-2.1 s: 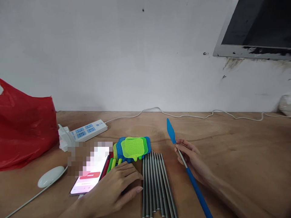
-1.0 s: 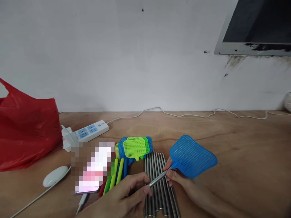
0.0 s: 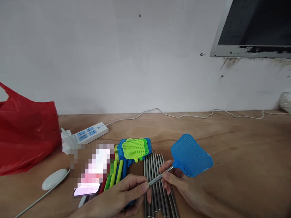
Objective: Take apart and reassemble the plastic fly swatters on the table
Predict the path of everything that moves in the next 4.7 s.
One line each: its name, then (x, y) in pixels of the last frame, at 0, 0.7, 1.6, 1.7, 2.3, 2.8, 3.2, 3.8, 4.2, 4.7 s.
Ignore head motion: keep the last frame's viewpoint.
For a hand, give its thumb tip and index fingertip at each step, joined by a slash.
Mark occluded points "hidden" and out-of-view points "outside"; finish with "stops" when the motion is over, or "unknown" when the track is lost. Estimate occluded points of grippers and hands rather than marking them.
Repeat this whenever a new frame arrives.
blue mesh swatter head: (191, 156) (199, 145) (184, 150) (184, 149) (188, 155) (188, 149) (188, 134) (185, 128) (184, 129) (160, 137)
blue plastic handle: (131, 203) (124, 202) hidden hidden hidden (142, 186) (151, 180) (136, 179) (132, 177) (129, 182)
telescopic metal rod: (159, 177) (161, 170) (156, 172) (156, 171) (157, 178) (159, 173) (168, 163) (176, 170) (180, 175) (188, 179)
left hand: (153, 183)/(149, 202) (148, 177)/(141, 194) (149, 183)/(146, 201) (150, 182)/(146, 201) (151, 187)/(151, 203) (149, 186)/(149, 202) (157, 182)/(154, 197) (145, 179)/(141, 188) (135, 173)/(126, 188) (137, 173)/(134, 181)
right hand: (163, 170)/(161, 171) (175, 153)/(176, 156) (170, 157)/(163, 162) (169, 159)/(162, 164) (165, 168)/(160, 173) (170, 158)/(166, 163) (173, 136)/(180, 151) (178, 136)/(186, 146) (179, 140)/(186, 150) (168, 147)/(165, 153)

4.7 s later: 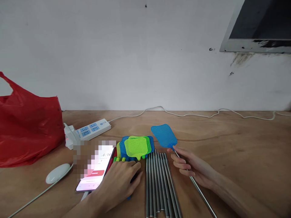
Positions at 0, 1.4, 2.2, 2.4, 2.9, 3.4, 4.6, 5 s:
blue mesh swatter head: (164, 136) (155, 156) (157, 156) (157, 157) (159, 151) (144, 145) (137, 145) (137, 145)
blue plastic handle: (132, 182) (131, 195) stops
telescopic metal rod: (193, 181) (195, 183) (178, 160) (180, 158) (194, 175) (194, 176) (173, 176) (175, 176)
left hand: (139, 172)/(135, 179) (136, 165)/(142, 166) (146, 181)/(153, 164) (143, 175)/(152, 157) (141, 175)/(152, 158) (135, 160)/(139, 145) (142, 178)/(152, 178) (145, 189)/(158, 181)
right hand: (172, 147)/(169, 153) (168, 158)/(177, 172) (170, 163)/(169, 159) (171, 155)/(169, 157) (172, 153)/(178, 164) (173, 152)/(168, 154) (169, 159)/(166, 156) (170, 162)/(167, 158)

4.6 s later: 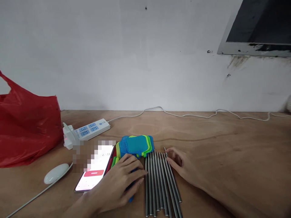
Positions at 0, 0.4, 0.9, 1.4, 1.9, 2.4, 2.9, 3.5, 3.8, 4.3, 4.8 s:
blue plastic handle: (131, 197) (131, 197) (131, 197) (131, 197) (131, 197) (131, 185) (136, 180) (138, 187) (139, 184) stops
telescopic metal rod: (147, 185) (147, 185) (146, 184) (144, 182) (154, 177) (166, 174) (173, 173) (170, 163) (166, 159) (168, 159) (167, 164)
left hand: (142, 177)/(152, 177) (145, 187)/(157, 180) (147, 191)/(148, 196) (138, 196)/(139, 195) (140, 191)/(133, 195) (137, 167)/(133, 175) (138, 176)/(133, 184) (140, 186)/(138, 190) (140, 182)/(140, 186) (142, 179)/(143, 181) (147, 181)/(145, 185)
right hand: (168, 159)/(166, 156) (169, 162)/(166, 158) (172, 161)/(167, 157) (171, 160)/(167, 157) (169, 153)/(163, 160) (175, 145)/(174, 156) (178, 142)/(178, 153) (181, 140)/(180, 149) (181, 140)/(178, 148) (183, 140)/(179, 148) (175, 155)/(169, 163)

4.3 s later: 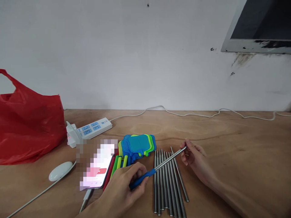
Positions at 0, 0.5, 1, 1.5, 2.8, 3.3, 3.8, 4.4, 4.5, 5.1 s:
blue mesh swatter head: (140, 144) (140, 144) (140, 144) (140, 144) (144, 160) (144, 158) (143, 158) (141, 162) (141, 162) (144, 166)
blue plastic handle: (141, 180) (141, 182) (148, 181) (209, 194) (216, 205) (215, 203) (216, 202) (219, 205) (219, 205) (222, 210)
telescopic metal rod: (170, 158) (170, 163) (174, 158) (183, 157) (176, 176) (176, 175) (177, 174) (179, 183) (179, 183) (182, 188)
left hand: (145, 178)/(146, 180) (149, 180)/(147, 184) (154, 183)/(149, 184) (136, 161)/(140, 149) (135, 167)/(148, 161) (132, 166)/(148, 158) (130, 167)/(149, 161) (135, 174)/(151, 170) (135, 174)/(151, 170) (139, 178)/(156, 176)
right hand: (186, 139)/(181, 147) (177, 154)/(171, 162) (177, 154)/(170, 157) (177, 146)/(177, 157) (168, 169)/(158, 162) (170, 165)/(159, 161) (169, 166)/(159, 164) (168, 175)/(157, 182) (168, 175)/(157, 181) (167, 181)/(159, 186)

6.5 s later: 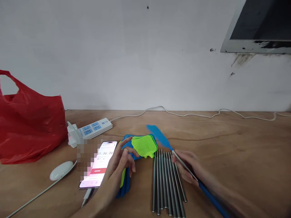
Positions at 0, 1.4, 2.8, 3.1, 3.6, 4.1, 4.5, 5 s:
blue mesh swatter head: (159, 136) (196, 140) (202, 136) (211, 139) (202, 146) (196, 138) (179, 124) (174, 139)
blue plastic handle: (214, 200) (142, 179) hidden (134, 183) (144, 174) (143, 171) (212, 189) (203, 194)
telescopic metal rod: (185, 166) (166, 162) (168, 158) (169, 161) (167, 162) (166, 157) (194, 154) (188, 164)
left hand: (128, 149)/(131, 139) (155, 175)/(154, 184) (151, 173)/(142, 186) (144, 178)/(140, 188) (152, 175)/(150, 184) (153, 170)/(153, 179) (147, 169)/(146, 179) (143, 173)/(143, 184)
right hand: (174, 151)/(172, 164) (176, 152)/(176, 157) (185, 145)/(185, 145) (194, 143)/(191, 146) (183, 151)/(174, 157) (178, 146)/(170, 151) (182, 136)/(187, 149) (180, 149)/(185, 157)

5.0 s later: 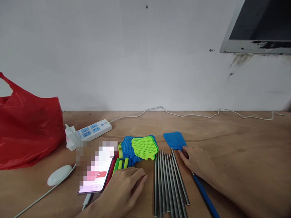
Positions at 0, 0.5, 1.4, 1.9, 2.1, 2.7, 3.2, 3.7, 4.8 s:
blue mesh swatter head: (175, 140) (177, 140) (182, 138) stops
blue plastic handle: (206, 197) (209, 197) (216, 202) stops
telescopic metal rod: (180, 176) (180, 176) (180, 176) (181, 177) (181, 175) (189, 175) (177, 155) (174, 163) (190, 154)
telescopic metal rod: (189, 166) (191, 165) (190, 152) (190, 152) (190, 152) (190, 152) (190, 152) (190, 152) hidden
lime green plastic handle: (126, 163) (126, 163) (124, 175) (125, 173) (125, 173) (135, 190) (139, 183) (140, 178) (206, 196)
left hand: (144, 176)/(144, 187) (141, 172)/(143, 180) (128, 160)/(120, 171) (127, 165)/(121, 171) (127, 166)/(122, 172) (137, 181)/(132, 186) (141, 184)/(144, 186) (144, 179)/(147, 181) (144, 177)/(149, 158)
right hand: (180, 150)/(186, 158) (183, 150)/(188, 156) (176, 161)/(180, 166) (179, 164)/(182, 167) (179, 163)/(184, 167) (183, 162)/(188, 166) (183, 149)/(180, 150) (178, 161)/(173, 160) (187, 144)/(185, 154)

